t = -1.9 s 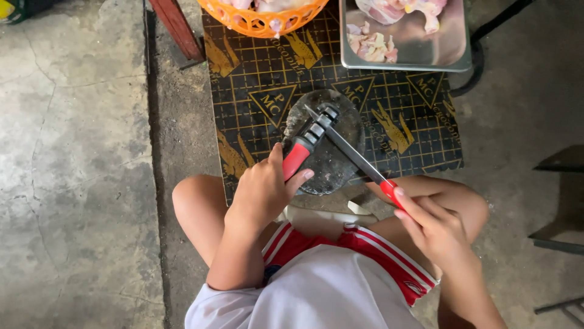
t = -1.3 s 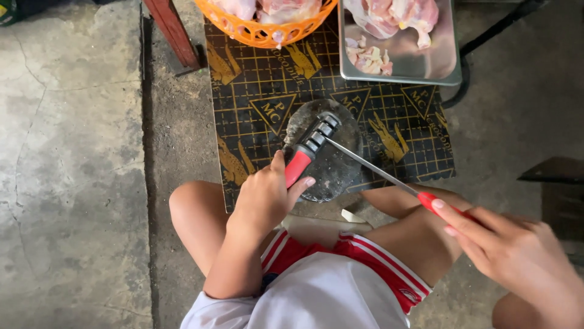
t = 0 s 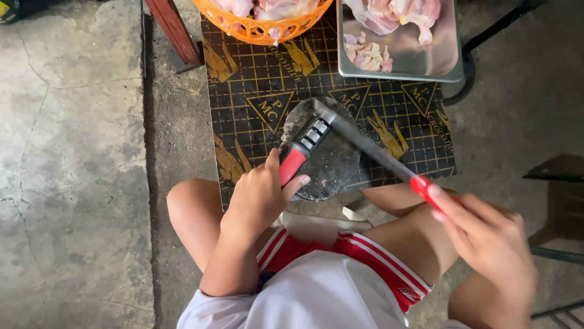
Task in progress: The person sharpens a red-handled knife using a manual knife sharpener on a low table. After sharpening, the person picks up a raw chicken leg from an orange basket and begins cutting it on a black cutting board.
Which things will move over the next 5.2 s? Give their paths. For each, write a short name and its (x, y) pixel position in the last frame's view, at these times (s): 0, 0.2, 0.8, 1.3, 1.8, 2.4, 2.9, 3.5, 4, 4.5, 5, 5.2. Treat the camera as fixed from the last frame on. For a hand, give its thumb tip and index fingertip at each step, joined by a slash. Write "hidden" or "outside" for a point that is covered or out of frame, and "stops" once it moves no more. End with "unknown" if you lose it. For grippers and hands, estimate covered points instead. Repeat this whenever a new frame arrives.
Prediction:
red-handled knife: (391, 164) (359, 127) (316, 112) (384, 168) (362, 143) (362, 159) (367, 167) (300, 125) (376, 178) (324, 139) (344, 162) (371, 182)
right hand: (438, 212)/(427, 193) (398, 183)/(395, 163) (356, 166)/(350, 145) (439, 216)/(426, 193) (420, 186)/(399, 158) (392, 209)/(386, 185) (398, 218)/(395, 195) (343, 177)/(333, 156) (430, 226)/(415, 198) (369, 182)/(347, 152) (383, 207)/(374, 187) (416, 223)/(407, 202)

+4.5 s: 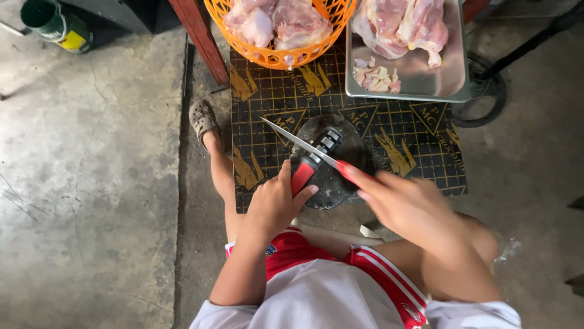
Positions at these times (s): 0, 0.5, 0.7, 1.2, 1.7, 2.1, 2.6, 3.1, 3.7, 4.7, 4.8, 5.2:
red-handled knife: (323, 156) (344, 178) (368, 198) (346, 173) (307, 143) (379, 165) (351, 145) stops
left hand: (315, 189)/(286, 162) (313, 189)/(284, 166) (314, 191)/(284, 164) (313, 189)/(284, 163) (308, 186)/(282, 167) (309, 184)/(281, 165) (312, 189)/(280, 166) (311, 189)/(279, 160) (310, 190)/(281, 155) (145, 230)/(178, 173) (166, 221)/(189, 175) (280, 194)/(276, 193)
right hand: (366, 197)/(346, 169) (381, 223)/(373, 203) (414, 240)/(404, 219) (394, 213)/(374, 188) (340, 195)/(332, 175) (395, 217)/(402, 198) (366, 176)/(368, 169) (407, 253)/(416, 265) (393, 270)/(398, 262) (381, 277)/(380, 255) (383, 278)/(381, 259) (397, 239)/(397, 222)

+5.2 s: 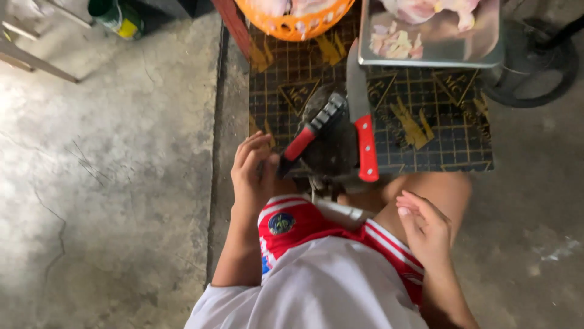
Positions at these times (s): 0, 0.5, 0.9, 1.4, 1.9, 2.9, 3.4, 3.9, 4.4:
red-handled knife: (360, 111) (363, 108) (366, 126) (375, 143) (343, 128) (348, 145) (376, 157) (306, 113) (330, 132)
left hand: (277, 154)/(274, 153) (310, 150)/(292, 128) (306, 160)/(283, 126) (309, 147)/(293, 122) (300, 148)/(289, 124) (303, 144)/(290, 127) stops
right hand: (401, 209)/(402, 191) (367, 161)/(381, 121) (380, 173)/(390, 141) (391, 195)/(394, 174) (370, 174)/(367, 149) (388, 190)/(375, 167) (436, 203)/(407, 171) (342, 150)/(322, 127) (366, 178)/(352, 156)

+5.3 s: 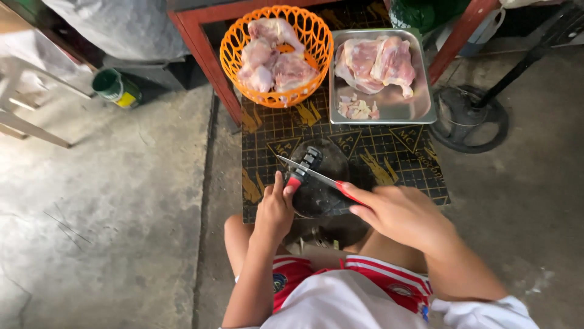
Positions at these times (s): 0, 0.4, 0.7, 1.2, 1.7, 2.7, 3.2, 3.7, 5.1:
red-handled knife: (328, 181) (290, 163) (325, 170) (400, 161) (408, 152) (401, 155) (399, 156) (398, 153) (397, 151)
raw chicken leg: (256, 53) (256, 53) (256, 53) (256, 53) (262, 46) (255, 41) (266, 42) (260, 40) (270, 34)
left hand: (289, 188)/(279, 174) (286, 188)/(277, 174) (287, 190)/(274, 175) (268, 146)/(246, 123) (262, 55)/(255, 46) (255, 47)/(244, 28) (276, 74)/(267, 33) (260, 64)/(249, 16) (289, 62)/(297, 26)
right hand: (354, 205)/(343, 188) (314, 194)/(303, 171) (351, 207)/(348, 184) (400, 201)/(409, 189) (399, 189)/(409, 180) (396, 191)/(405, 182) stops

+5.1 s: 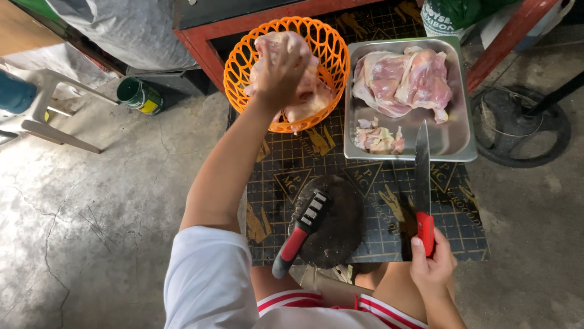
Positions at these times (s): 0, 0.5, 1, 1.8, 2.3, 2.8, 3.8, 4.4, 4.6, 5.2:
red-handled knife: (423, 194) (421, 193) (421, 193) (420, 194) (418, 191) (419, 189) (402, 205) (352, 245) (344, 241) (311, 221)
red and black knife sharpener: (300, 231) (300, 231) (300, 231) (300, 231) (300, 231) (300, 231) (303, 228) (304, 231) (305, 238) (306, 243)
raw chicken leg: (276, 60) (286, 58) (284, 68) (271, 69) (263, 64) stops
left hand: (298, 88)/(307, 49) (276, 59)/(258, 26) (271, 63)/(248, 42) (281, 100)/(261, 52) (271, 95)/(248, 61) (282, 103)/(280, 85) (302, 262)/(267, 227) (304, 265)/(287, 235) (302, 275)/(287, 243) (301, 281)/(286, 247)
right hand: (417, 240)/(430, 227) (416, 240)/(429, 226) (416, 240)/(430, 226) (415, 240)/(430, 225) (415, 240)/(428, 224) (416, 238)/(431, 222) (407, 256)/(414, 239) (379, 294)/(383, 270) (373, 289)/(375, 266) (344, 261)/(336, 242)

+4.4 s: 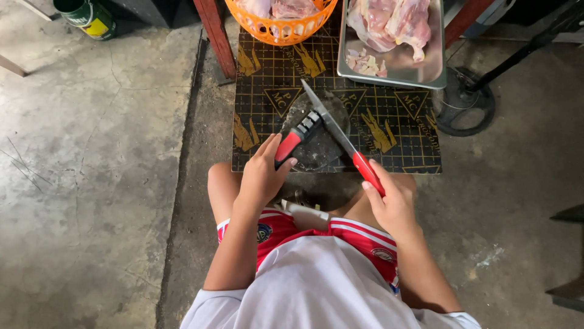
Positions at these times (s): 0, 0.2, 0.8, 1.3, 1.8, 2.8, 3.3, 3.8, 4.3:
red-handled knife: (344, 142) (338, 138) (311, 114) (342, 147) (368, 159) (319, 118) (354, 163) (365, 155) (318, 120)
right hand: (363, 183)/(369, 162) (359, 179)/(363, 158) (337, 153)/(333, 134) (368, 187)/(361, 169) (413, 198)/(399, 176) (345, 158)/(337, 137) (383, 205)/(376, 178) (400, 189)/(384, 166) (346, 146)/(331, 128)

